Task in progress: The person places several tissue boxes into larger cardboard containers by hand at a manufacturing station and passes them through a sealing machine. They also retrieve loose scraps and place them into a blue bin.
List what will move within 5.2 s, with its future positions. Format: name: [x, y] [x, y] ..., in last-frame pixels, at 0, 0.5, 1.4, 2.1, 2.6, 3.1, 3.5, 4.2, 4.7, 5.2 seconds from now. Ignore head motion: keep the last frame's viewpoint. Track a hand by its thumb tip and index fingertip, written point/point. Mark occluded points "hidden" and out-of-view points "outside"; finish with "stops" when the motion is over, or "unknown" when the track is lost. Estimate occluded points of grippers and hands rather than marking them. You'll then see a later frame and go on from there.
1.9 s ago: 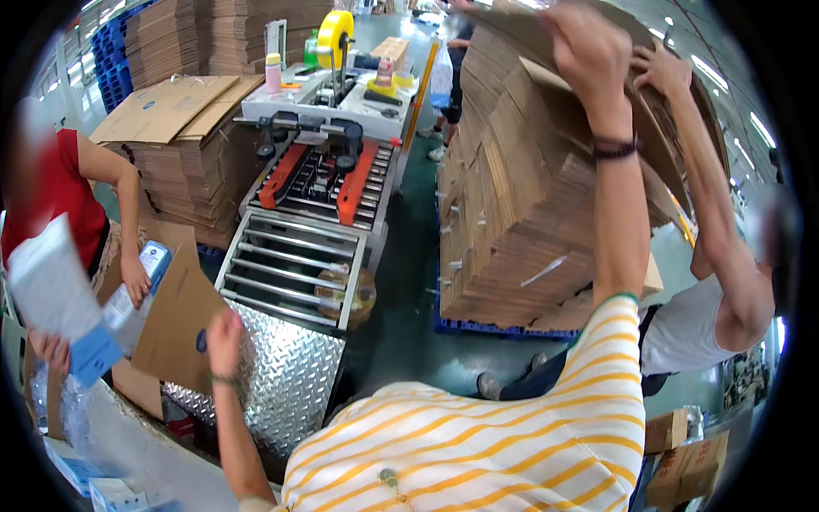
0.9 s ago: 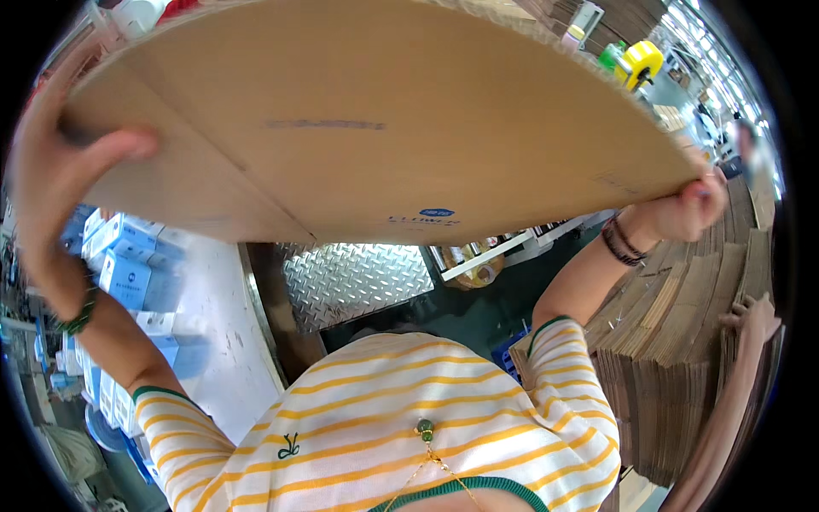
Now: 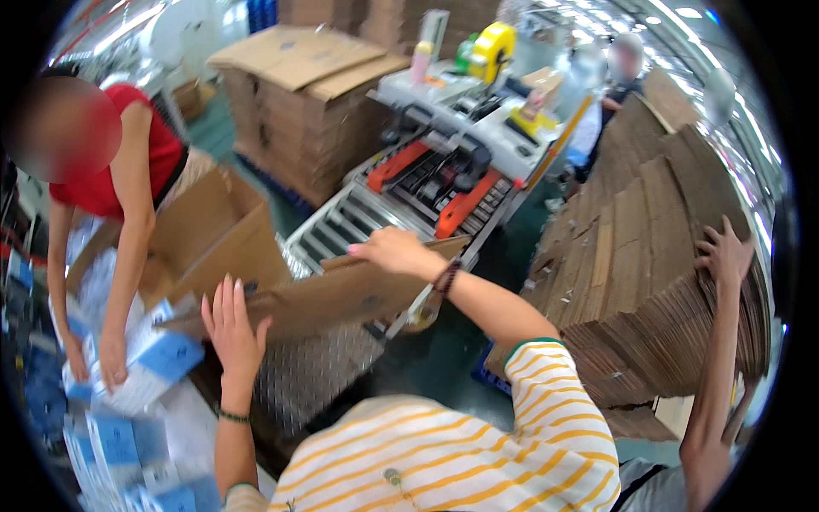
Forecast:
brown cardboard carton: [326, 297] [298, 297] [258, 323] [258, 344] [305, 295] [307, 332] [270, 376] stops
blue and white tissue pack: hidden hidden outside outside outside outside outside outside [151, 511] [282, 385]
blue and white tissue pack: hidden hidden outside outside outside outside outside outside [83, 424] [283, 186]
left hand: [263, 322]/[240, 292] [298, 357]/[271, 360] [195, 349]/[180, 329] [206, 380]/[186, 359] [222, 362]/[243, 353] [231, 373]/[229, 370] [190, 510]/[164, 500] outside outside [301, 393]/[289, 356]
right hand: [353, 252]/[376, 260] [382, 274]/[408, 264] [386, 307]/[381, 312] [388, 314]/[380, 322] [349, 292]/[357, 296] [376, 259]/[369, 252] [332, 211]/[331, 214] [176, 484]/[150, 489] [135, 389]/[96, 350] [326, 258]/[336, 211]

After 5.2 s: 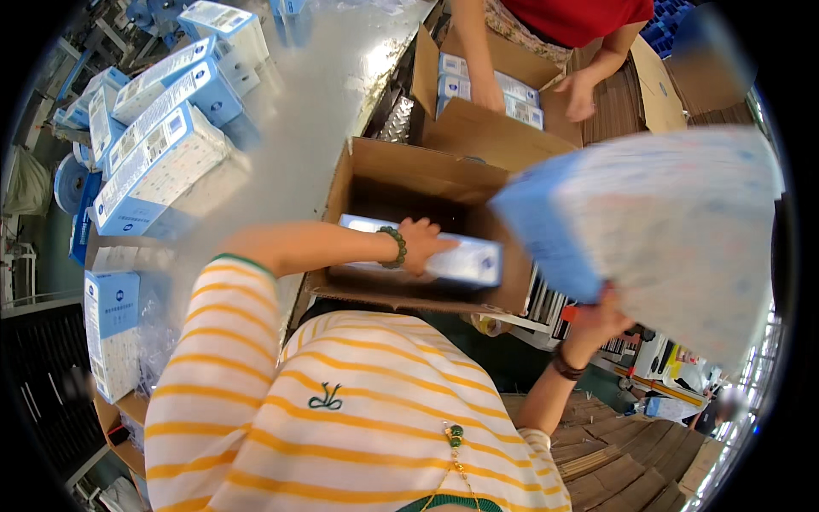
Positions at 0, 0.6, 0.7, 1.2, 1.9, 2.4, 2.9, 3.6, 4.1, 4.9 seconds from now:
blue and white tissue pack: [422, 252] [376, 283] [376, 283] [376, 283] hidden hidden hidden hidden hidden hidden
blue and white tissue pack: [653, 230] [411, 266] [406, 260] stops
blue and white tissue pack: [154, 173] [154, 173] [154, 173] [246, 219] [687, 291] [457, 238] [420, 257] [429, 235] stops
blue and white tissue pack: [179, 109] [179, 109] [179, 109] [187, 176] [581, 191] [413, 303] [387, 285] stops
blue and white tissue pack: hidden [128, 156] [128, 156] [128, 156] [128, 156] [128, 156] [128, 156] [128, 156] [128, 156] [181, 231]
blue and white tissue pack: hidden [208, 80] [208, 80] [208, 80] [208, 80] [208, 80] [208, 80] [208, 80] [208, 80] [273, 121]
small clear plastic pieces: hidden hidden hidden hidden hidden hidden hidden [152, 316] [394, 197] hidden
left hand: [422, 274]/[452, 245] [192, 96]/[164, 79] [170, 113]/[142, 97] [209, 167]/[187, 146] [478, 234]/[507, 151] [405, 277]/[413, 251] [461, 255]/[452, 244] [150, 309]/[150, 310] [381, 206]/[383, 197] [177, 223]/[146, 194]
right hand: [603, 284]/[637, 276] [411, 254]/[409, 250] [374, 212]/[374, 212] [282, 212]/[234, 189] [649, 315]/[685, 344] [459, 256]/[454, 224] [439, 257]/[437, 253] [438, 223]/[435, 217] [412, 206]/[407, 177] [253, 138]/[231, 102]

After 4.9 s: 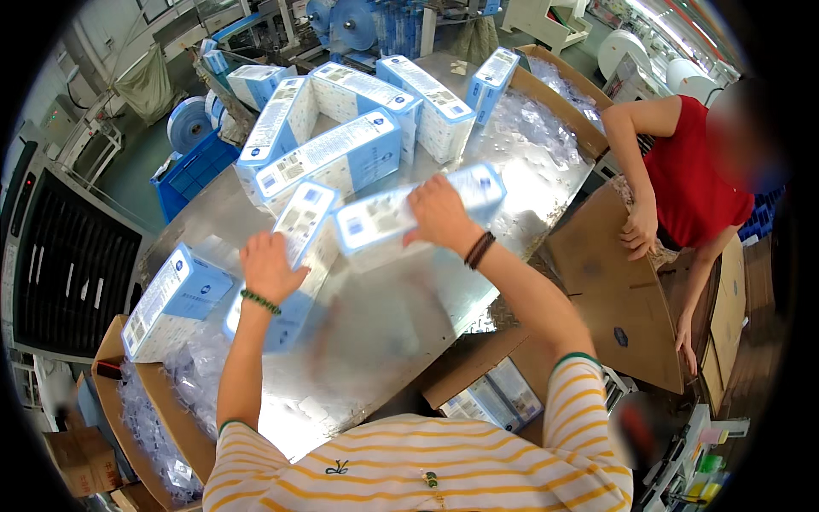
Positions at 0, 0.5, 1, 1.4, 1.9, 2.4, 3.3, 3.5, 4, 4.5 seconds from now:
brown cardboard carton: [493, 384] [493, 384] [493, 384] [493, 384] [495, 402] [508, 394] [606, 427] [616, 438] [642, 462] outside
blue and white tissue pack: [288, 262] [380, 172] [463, 318] [504, 400] [515, 412] hidden hidden hidden hidden hidden
blue and white tissue pack: [416, 211] [591, 249] [579, 416] [532, 373] [542, 391] hidden hidden hidden hidden hidden
left hand: [305, 270]/[286, 222] [390, 269]/[351, 187] [489, 426]/[523, 416] [510, 385]/[494, 369] [547, 340]/[521, 331] [573, 388]/[582, 369] [583, 403]/[586, 387] [600, 414]/[604, 398] [618, 443]/[623, 433] [516, 395]/[506, 392]
right hand: [417, 240]/[412, 193] [591, 366]/[654, 346] [588, 468]/[618, 455] [532, 407]/[556, 391] [575, 442]/[587, 431] [508, 426]/[545, 424] [614, 418]/[627, 413] [627, 430]/[639, 427] [607, 475]/[615, 474] unknown

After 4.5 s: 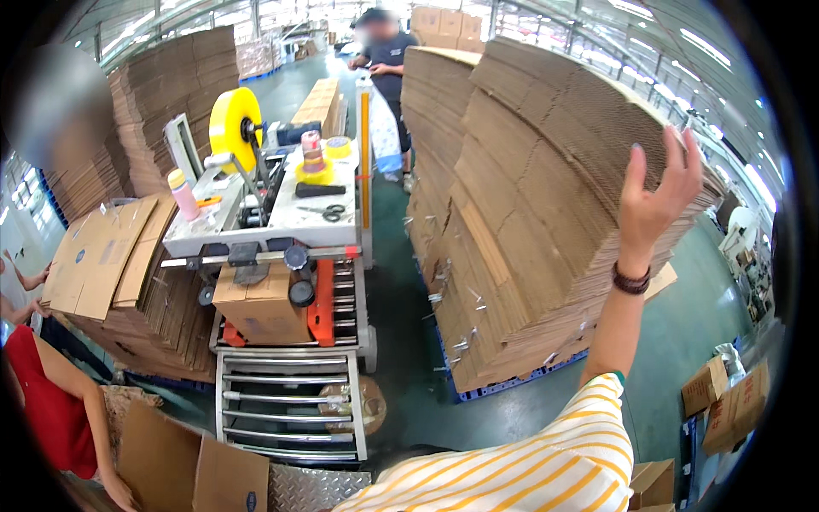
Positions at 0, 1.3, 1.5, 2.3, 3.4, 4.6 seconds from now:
brown cardboard carton: [601, 90] [274, 433] outside outside outside [295, 503]
left hand: [311, 486]/[318, 493] outside outside outside outside outside
right hand: [620, 135]/[649, 116] [392, 459]/[375, 430] [290, 470]/[262, 446] [230, 444]/[229, 423] [273, 449]/[273, 434] [330, 427]/[319, 421]

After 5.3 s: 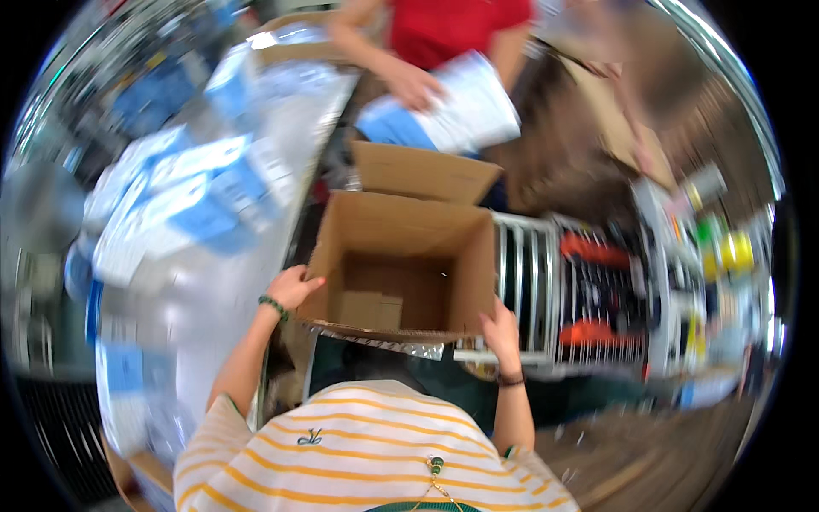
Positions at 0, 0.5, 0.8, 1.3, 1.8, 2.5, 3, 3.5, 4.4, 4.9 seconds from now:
brown cardboard carton: [403, 269] [425, 262] stops
blue and white tissue pack: [173, 224] [174, 227] [189, 229] [157, 293] [176, 165] [379, 345] [361, 342] stops
blue and white tissue pack: [205, 166] [205, 166] [205, 166] [226, 180] [478, 59] [408, 284] [406, 316] [422, 335] stops
blue and white tissue pack: hidden [124, 244] [124, 244] [124, 244] [124, 244] [124, 244] [124, 244] [155, 229] [228, 197] [682, 344]
blue and white tissue pack: hidden hidden hidden hidden hidden hidden [120, 204] [120, 204] [152, 217] [375, 271]
left hand: [319, 279]/[304, 280] [201, 233]/[185, 199] [218, 233]/[192, 208] [181, 303]/[151, 277] [179, 228]/[152, 192] [385, 340]/[405, 319] [190, 194]/[183, 177] [204, 209]/[208, 175] [169, 217]/[153, 183] [365, 296]/[388, 231]
right hand: [486, 314]/[494, 292] [561, 274]/[559, 264] [286, 175]/[279, 161] [240, 189]/[231, 149] [426, 159]/[520, 116] [441, 310]/[429, 272] [410, 333]/[417, 313] [279, 253]/[277, 230] [325, 218]/[292, 184] [613, 369]/[662, 381]

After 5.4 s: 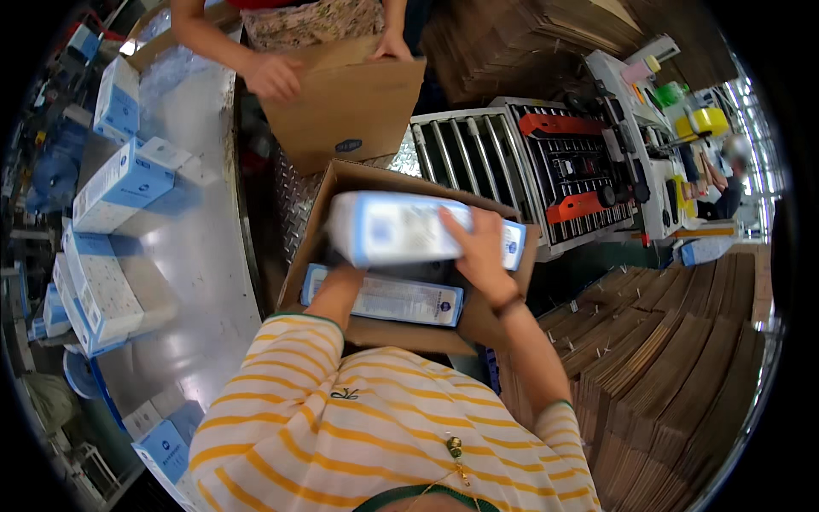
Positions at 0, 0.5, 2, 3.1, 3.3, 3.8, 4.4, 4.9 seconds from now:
brown cardboard carton: [409, 262] [409, 262] [409, 262] [409, 262] [409, 262] [409, 262] [409, 262] [372, 265]
blue and white tissue pack: [422, 233] [376, 249] [345, 248] [313, 252] hidden hidden hidden hidden
blue and white tissue pack: [100, 284] [100, 284] [96, 249] [112, 258] [368, 133] [354, 261] [362, 271] [380, 271]
blue and white tissue pack: [122, 186] [122, 186] [122, 186] [281, 50] [623, 77] [402, 144] [362, 225] [379, 229]
left hand: [381, 276]/[374, 252] [373, 257]/[362, 247] [117, 230]/[96, 234] [134, 316]/[96, 292] [308, 253]/[268, 184] [412, 252]/[425, 218] [348, 246]/[326, 239] [333, 245]/[326, 274]
right hand: [459, 246]/[441, 212] [415, 252]/[419, 248] [371, 242]/[368, 227] [354, 118]/[430, 30] [576, 161]/[668, 157] [451, 242]/[473, 177] [406, 242]/[406, 215] [429, 335]/[428, 302]

